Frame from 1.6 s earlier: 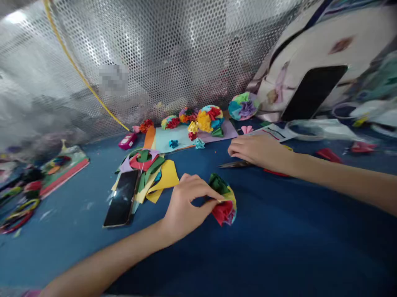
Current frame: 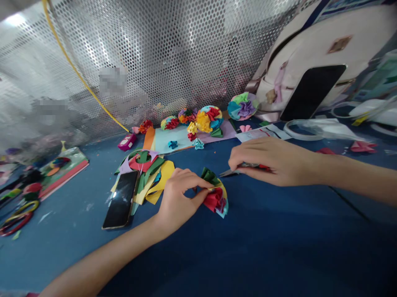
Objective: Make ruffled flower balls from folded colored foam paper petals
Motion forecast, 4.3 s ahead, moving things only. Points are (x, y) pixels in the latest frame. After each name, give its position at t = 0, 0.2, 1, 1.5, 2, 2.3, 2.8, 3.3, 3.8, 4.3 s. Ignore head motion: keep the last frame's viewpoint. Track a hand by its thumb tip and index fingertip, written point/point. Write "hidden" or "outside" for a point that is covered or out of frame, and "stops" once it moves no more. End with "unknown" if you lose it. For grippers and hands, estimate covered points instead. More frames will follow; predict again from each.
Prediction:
multicolored folded foam petal bunch: (215, 194) (216, 195) (221, 198) (218, 199) (218, 203) (219, 205) (220, 206) (218, 205) (218, 205) (217, 200)
thin sewing needle: hidden (229, 184) (223, 190) (219, 189) (220, 192) hidden hidden hidden hidden hidden
left hand: (209, 186)/(214, 191) (209, 186)/(215, 191) (218, 189)/(222, 194) (212, 187)/(215, 196) (216, 194)/(215, 201) (214, 197)/(212, 203) (216, 199)/(212, 202) (210, 196)/(214, 201) (213, 199)/(216, 203) (213, 192)/(215, 199)
right hand: (236, 166)/(235, 171) (241, 175)/(235, 180) (232, 182)/(228, 186) (232, 181)/(227, 186) (233, 183)/(230, 192) (233, 187)/(227, 198) (222, 190)/(227, 197) (222, 189)/(222, 195) (225, 191)/(227, 201) (224, 191)/(227, 197)

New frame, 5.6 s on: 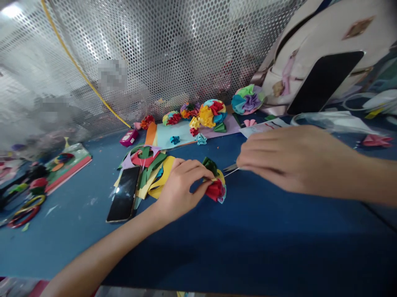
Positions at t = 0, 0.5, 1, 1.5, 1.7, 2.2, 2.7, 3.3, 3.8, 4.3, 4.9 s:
multicolored folded foam petal bunch: (215, 181) (220, 184) (220, 184) (221, 187) (221, 188) (223, 188) (225, 194) (232, 193) (225, 190) (220, 184) (228, 189)
thin sewing needle: hidden (227, 161) (219, 150) (219, 151) (218, 152) (220, 156) (223, 157) (224, 156) (220, 155) (218, 150) (223, 156)
left hand: (210, 178)/(214, 182) (205, 180)/(212, 180) (206, 186)/(209, 185) (207, 183)/(205, 177) (206, 182)/(207, 180) (212, 182)/(216, 182) (212, 184)/(219, 185) (224, 181)/(229, 184) (214, 178)/(218, 168) (209, 185)/(219, 164) (219, 179)/(221, 182)

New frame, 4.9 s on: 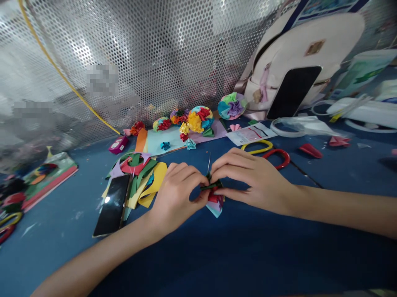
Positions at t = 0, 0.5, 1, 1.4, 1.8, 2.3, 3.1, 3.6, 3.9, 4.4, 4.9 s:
left hand: (206, 185)/(208, 188) (210, 186)/(210, 189) (209, 185)/(209, 185) (207, 184)/(208, 188) (209, 185)/(215, 187) (202, 181)/(211, 185) (205, 185)/(204, 179) (203, 186)/(208, 183) (203, 186)/(207, 182) (209, 191)/(207, 188) (202, 188)/(211, 184)
right hand: (214, 187)/(214, 183) (214, 182)/(219, 183) (217, 178)/(217, 183) (214, 181)/(219, 187) (214, 179)/(218, 183) (213, 180)/(219, 186) (213, 181)/(215, 185) (213, 181)/(218, 187) (213, 182)/(218, 188) stops

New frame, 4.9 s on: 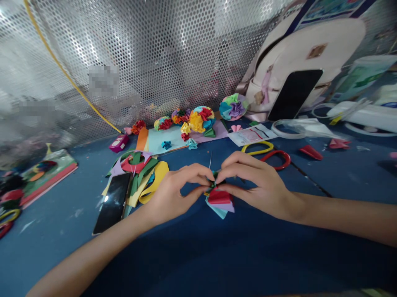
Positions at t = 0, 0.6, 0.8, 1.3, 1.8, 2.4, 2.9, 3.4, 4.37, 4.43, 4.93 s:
multicolored folded foam petal bunch: (219, 196) (219, 197) (218, 196) (211, 193) (210, 194) stops
thin sewing needle: (210, 160) (210, 160) (210, 160) (210, 164) hidden hidden hidden hidden (209, 182) stops
left hand: (205, 186)/(213, 182) (204, 188)/(213, 181) (210, 194)/(215, 181) (206, 181)/(207, 185) (206, 183)/(207, 187) (205, 184)/(206, 187) (207, 186)/(211, 189) (206, 182)/(207, 189) (207, 188)/(204, 190) (205, 186)/(204, 191) (204, 187)/(204, 193)
right hand: (217, 182)/(218, 183) (215, 180)/(218, 185) (214, 182)/(216, 182) (220, 159)/(210, 159) (221, 155)/(220, 160) (226, 178)/(222, 184) (223, 180)/(217, 184) (222, 180)/(215, 183) (217, 170)/(216, 176) (216, 172)/(216, 176) (216, 175)/(217, 178)

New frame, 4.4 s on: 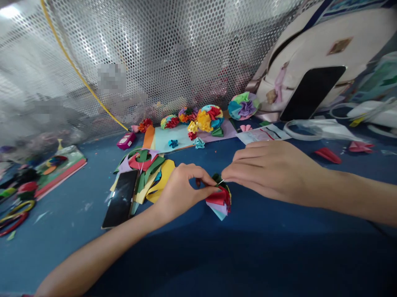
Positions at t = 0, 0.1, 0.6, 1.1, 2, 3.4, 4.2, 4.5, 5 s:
multicolored folded foam petal bunch: (219, 197) (218, 196) (219, 197) (220, 200) (221, 202) (217, 202) (216, 199) (216, 193) (211, 177)
thin sewing needle: (220, 182) (220, 182) (221, 183) hidden hidden hidden hidden hidden (227, 149)
left hand: (217, 188)/(215, 190) (215, 186)/(215, 191) (214, 187)/(214, 193) (217, 193)/(212, 197) (222, 190)/(215, 192) (210, 190)/(213, 194) (209, 185)/(213, 188) (208, 181)/(213, 183) (194, 175)/(198, 176)
right hand: (230, 170)/(227, 176) (229, 172)/(227, 177) (229, 175)/(229, 179) (232, 179)/(227, 185) (222, 181)/(222, 189) (221, 184)/(222, 187) (219, 180)/(224, 186) (221, 177)/(229, 181) (233, 144)/(234, 148)

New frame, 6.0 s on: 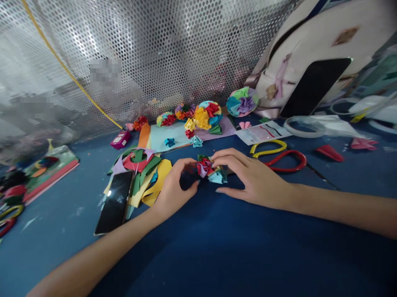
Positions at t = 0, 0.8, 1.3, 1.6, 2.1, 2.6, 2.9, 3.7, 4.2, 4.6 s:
multicolored folded foam petal bunch: (212, 170) (214, 169) (217, 167) (216, 166) (217, 165) (218, 167) (219, 166) (219, 165) (216, 163) (214, 162)
left hand: (195, 180)/(197, 165) (201, 170)/(200, 167) (203, 164)/(206, 164) (203, 162)/(205, 160) (210, 168)/(213, 168) (213, 169)/(213, 170) (212, 167)/(212, 170) (211, 166)/(209, 169) (203, 162)/(205, 163) (200, 163)/(201, 159)
right hand: (218, 185)/(213, 167) (216, 180)/(216, 167) (218, 178)/(220, 163) (217, 178)/(221, 164) (217, 175)/(227, 164) (218, 177)/(229, 166) (219, 177)/(230, 167) (220, 177)/(228, 166) (220, 174)/(222, 165) (220, 170)/(221, 163)

